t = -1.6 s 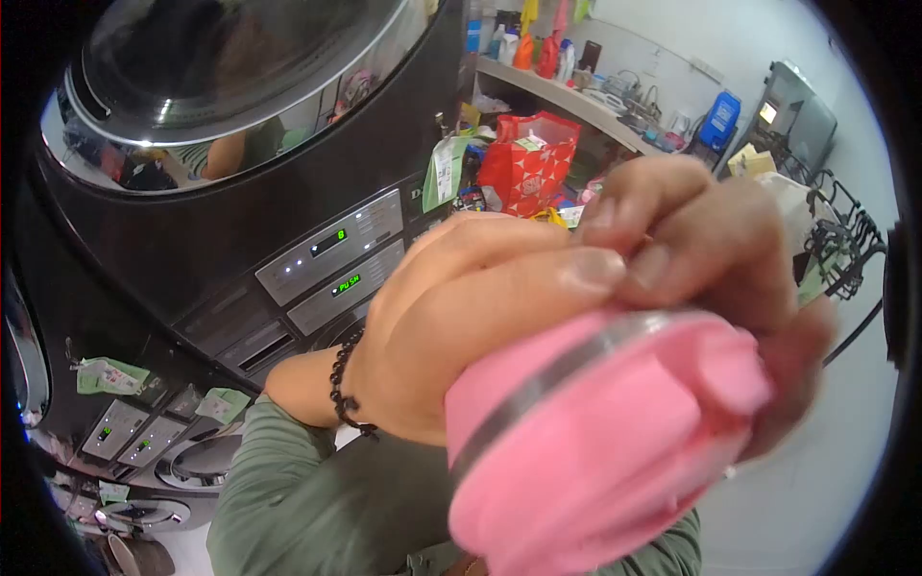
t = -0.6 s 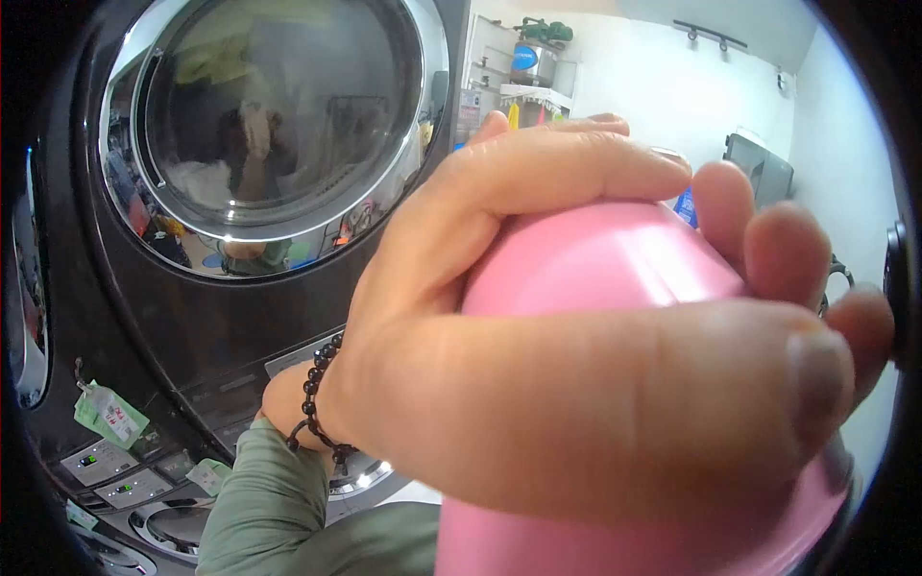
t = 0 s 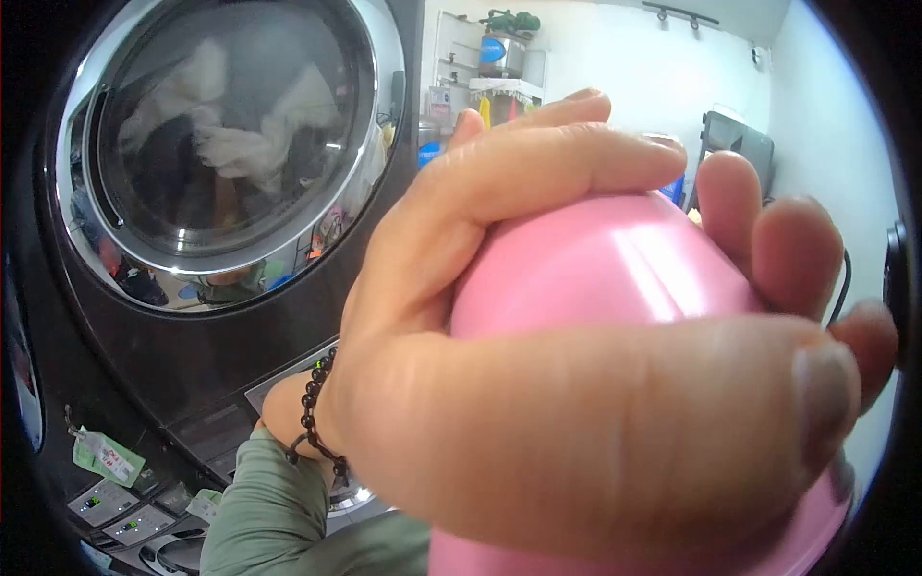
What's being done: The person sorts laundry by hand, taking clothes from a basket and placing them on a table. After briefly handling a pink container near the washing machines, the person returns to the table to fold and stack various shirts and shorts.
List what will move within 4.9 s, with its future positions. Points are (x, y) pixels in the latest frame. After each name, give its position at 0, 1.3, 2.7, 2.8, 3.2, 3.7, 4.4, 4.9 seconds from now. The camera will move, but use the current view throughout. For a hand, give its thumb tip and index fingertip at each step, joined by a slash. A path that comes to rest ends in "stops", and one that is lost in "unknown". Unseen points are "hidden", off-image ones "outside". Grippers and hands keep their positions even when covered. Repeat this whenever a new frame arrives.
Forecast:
pink tumbler: (619, 389) (601, 464) (653, 502) (653, 498) hidden hidden hidden hidden
right hand: (637, 198)/(575, 188) (589, 489)/(609, 461) (631, 504)/(643, 508) (600, 520)/(609, 520) (486, 537)/(485, 533) (306, 573)/(306, 569) outside unknown

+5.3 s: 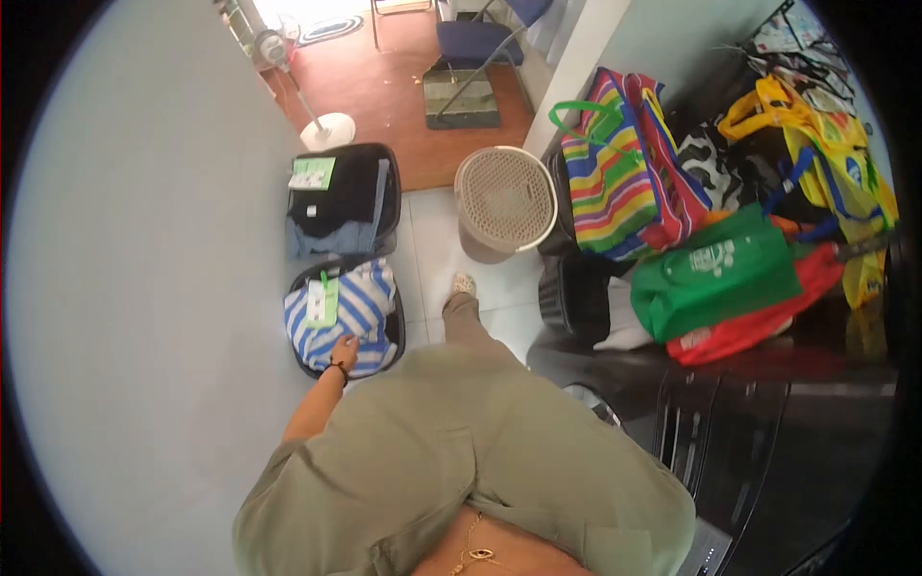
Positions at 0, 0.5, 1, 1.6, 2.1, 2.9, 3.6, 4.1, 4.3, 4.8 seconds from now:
left hand: (360, 337)/(354, 336) (378, 192)/(370, 197) (347, 61)/(343, 69) outside outside outside outside outside outside outside
right hand: (519, 377)/(518, 376) (521, 185)/(522, 186) (489, 106)/(492, 109) (439, 23)/(442, 25) outside outside outside outside outside outside

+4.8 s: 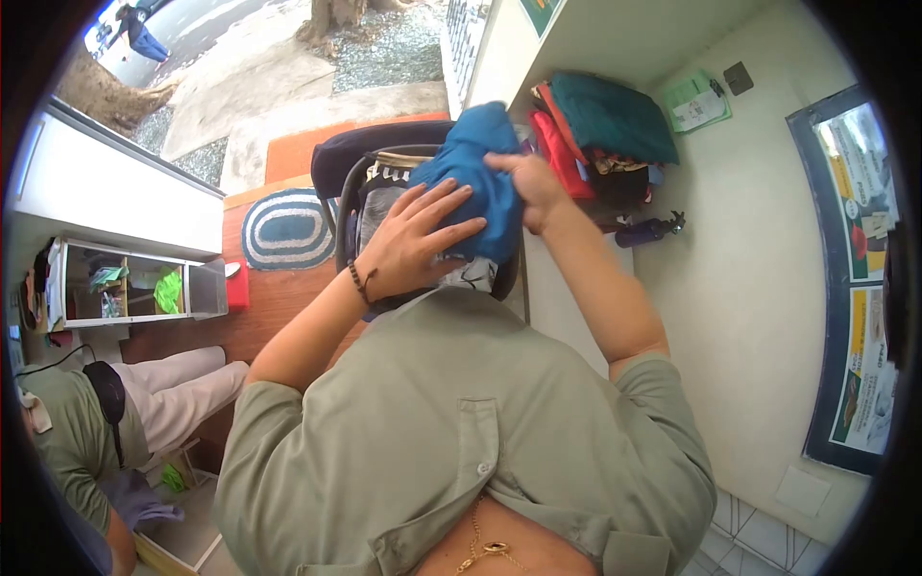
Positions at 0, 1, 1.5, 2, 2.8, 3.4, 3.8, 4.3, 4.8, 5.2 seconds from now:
blue shorts: (473, 184) (639, 118) stops
gray and black printed T-shirt: (389, 209) (429, 226) (612, 84) (600, 114) stops
stack of folded clothes topped by a pale yellow garment: hidden (410, 155) (410, 155) (429, 191) (434, 179) (435, 141) (431, 128) (425, 158) (425, 175) (408, 186)
dark gray shorts: hidden hidden hidden hidden (418, 260) (401, 197) (399, 180) (406, 217) (414, 239) (541, 264)
left hand: (447, 254)/(475, 222) (382, 236)/(366, 213) (426, 251)/(431, 205) (427, 199)/(423, 188) (420, 193)/(422, 161) (402, 180)/(412, 134) (391, 163)/(404, 129) (407, 203)/(417, 151) (413, 207)/(438, 157) (428, 226)/(447, 180)
right hand: (494, 144)/(476, 146) (465, 222)/(477, 195) (668, 82)/(669, 67) (508, 219)/(514, 207) (455, 263)/(483, 247) (489, 251)/(497, 239) (485, 257)/(499, 245) (421, 231)/(453, 209) (444, 249)/(448, 230) (596, 301)/(605, 255)

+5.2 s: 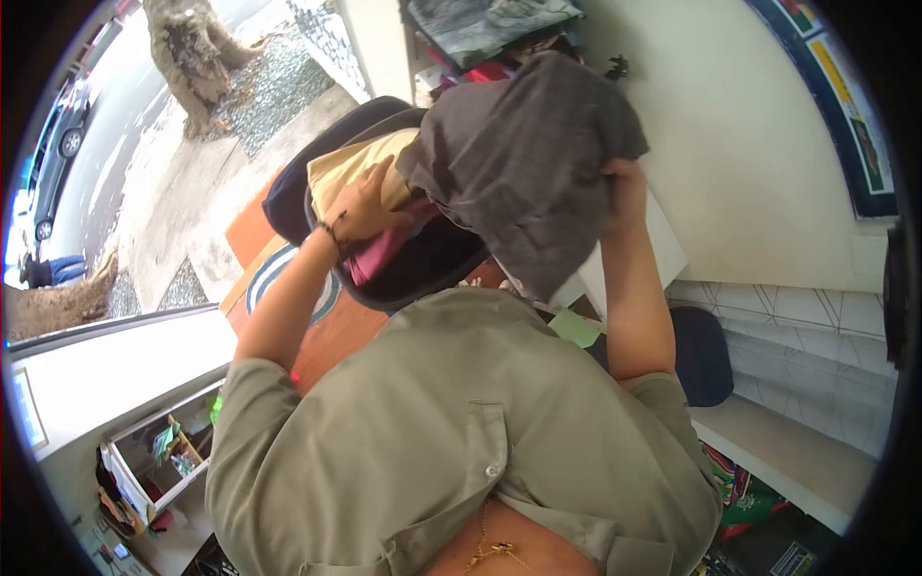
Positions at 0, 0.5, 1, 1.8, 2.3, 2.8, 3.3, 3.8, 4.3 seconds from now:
stack of folded clothes topped by a pale yellow garment: (363, 180) (382, 189) (382, 189) (382, 189) (382, 189) (382, 189) (364, 183) (364, 179) (359, 165)
dark gray shorts: (526, 166) (585, 222) (627, 234) (617, 231) (599, 210) (659, 56) outside outside outside
left hand: (403, 200)/(394, 150) (568, 231)/(574, 209) (584, 177)/(599, 145) (590, 286)/(620, 255) (596, 277)/(594, 267) (489, 219)/(481, 164) (391, 196)/(360, 157) (396, 217)/(405, 165) (380, 194)/(387, 148)
right hand: (597, 168)/(577, 123) (622, 239)/(622, 216) (660, 296)/(685, 285) (657, 288)/(670, 291) (648, 232)/(645, 237) (654, 80)/(671, 62) (492, 33)/(457, 13) outside (447, 98)/(415, 77)

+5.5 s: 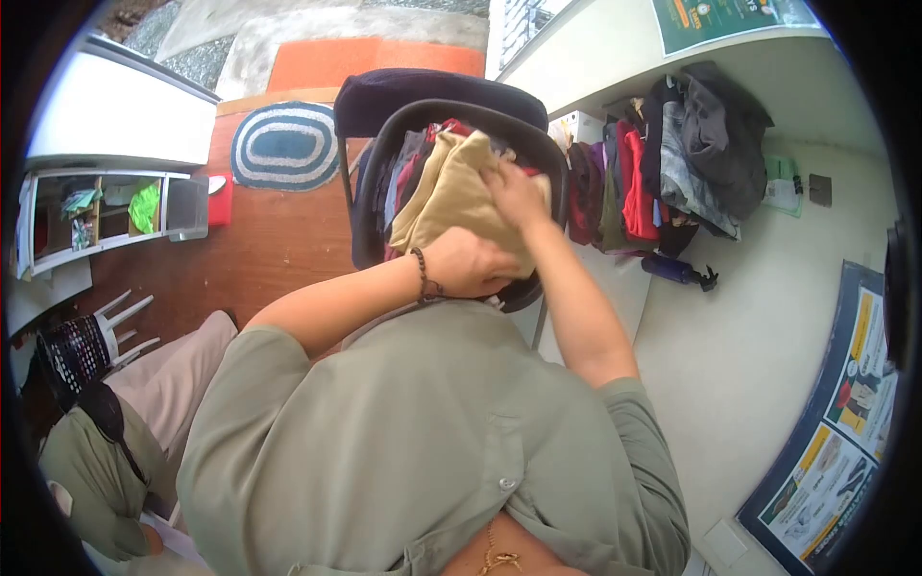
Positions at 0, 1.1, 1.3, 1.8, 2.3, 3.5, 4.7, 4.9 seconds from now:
stack of folded clothes topped by a pale yellow garment: (458, 209) (458, 269) (460, 284) (461, 289) (453, 311) (452, 310) (499, 255) (499, 255)
brown shorts: hidden hidden hidden hidden hidden (466, 217) (757, 301) (727, 402)
left hand: (495, 271)/(508, 258) (486, 174)/(491, 155) (471, 219)/(469, 218) (465, 225)/(459, 228) (461, 240)/(473, 236) (474, 248)/(456, 226) (531, 139)/(522, 150) (636, 259)/(648, 221)
right hand: (485, 175)/(495, 155) (485, 236)/(484, 206) (499, 216)/(489, 213) (471, 224)/(474, 216) (481, 240)/(482, 242) (482, 238)/(488, 238) (752, 412)/(763, 388) (755, 451)/(761, 427)

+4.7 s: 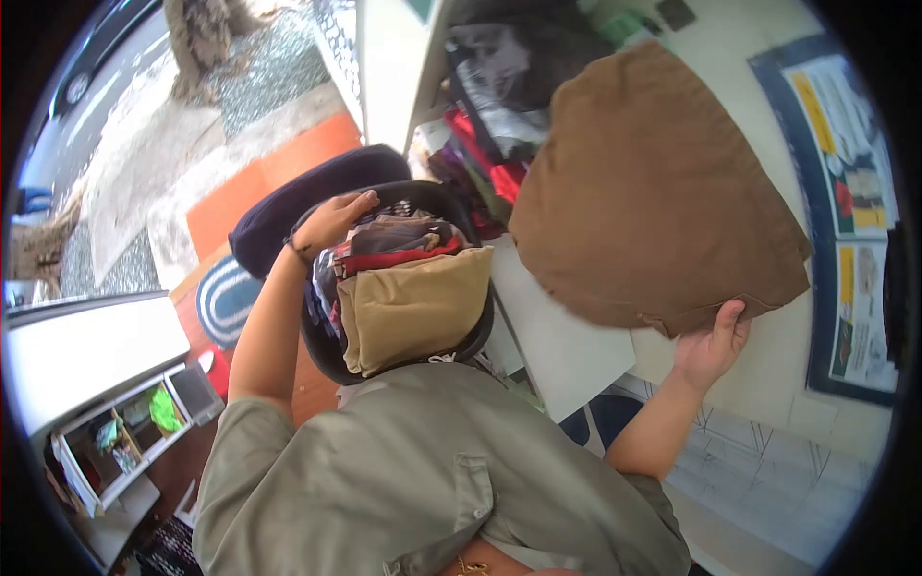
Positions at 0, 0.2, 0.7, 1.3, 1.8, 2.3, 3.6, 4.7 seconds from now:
dark gray shorts: (519, 55) (519, 55) (519, 55) (519, 55) (519, 55) (564, 40) (595, 371) (574, 333)
brown shorts: (655, 194) (699, 328) (631, 367) (698, 417) (594, 346) (622, 315) stops
left hand: (372, 198)/(380, 206) (495, 252)/(499, 198) (568, 318)/(562, 300) (580, 319)/(556, 277) (561, 279)/(574, 246) (553, 35)/(562, 20) (578, 384)/(606, 375) (555, 291)/(538, 262)
right hand: (736, 307)/(738, 268) (768, 341)/(764, 306) (633, 410)/(642, 405) (686, 424)/(704, 391) (596, 399)/(610, 398) (617, 375)/(641, 371) (615, 401)/(620, 384) (614, 385)/(624, 385)

